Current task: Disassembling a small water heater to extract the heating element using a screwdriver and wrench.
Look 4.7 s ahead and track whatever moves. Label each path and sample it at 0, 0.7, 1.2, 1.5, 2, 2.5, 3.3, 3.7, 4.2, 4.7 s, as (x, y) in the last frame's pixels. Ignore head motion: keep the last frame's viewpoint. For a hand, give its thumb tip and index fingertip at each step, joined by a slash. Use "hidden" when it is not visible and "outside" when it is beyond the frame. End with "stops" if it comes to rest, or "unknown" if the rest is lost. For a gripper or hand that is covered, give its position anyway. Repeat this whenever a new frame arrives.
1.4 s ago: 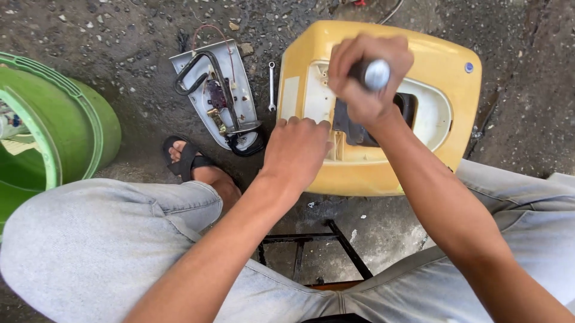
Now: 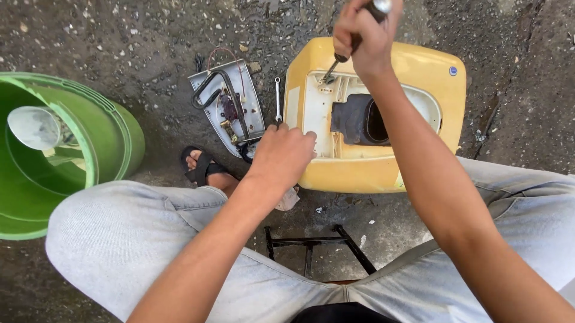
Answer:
black-handled screwdriver with metal cap: (349, 47) (404, 47) (387, 79) (376, 72) (370, 89) (375, 94) (368, 91) (376, 80) (361, 109) (364, 132)
yellow water heater body: (376, 117) (392, 116) (394, 114) (389, 112) (388, 116) (378, 118) (370, 119) (363, 125) (356, 127) (356, 127)
left hand: (307, 151)/(299, 147) (317, 141)/(310, 130) (313, 132)/(303, 128) (312, 136)/(303, 129) (315, 137)/(311, 122) (312, 133)/(309, 121) (311, 140)/(306, 137) (297, 133)/(292, 133) (267, 112)/(263, 97) (308, 122)/(308, 119)
right hand: (350, 22)/(355, 13) (421, 8)/(429, 24) (366, 78)/(371, 76) (356, 74)/(362, 73) (340, 86)/(342, 81) (348, 91)/(338, 81) (341, 85)/(338, 80) (350, 85)/(342, 77) (339, 107)/(338, 102) (333, 122)/(331, 117)

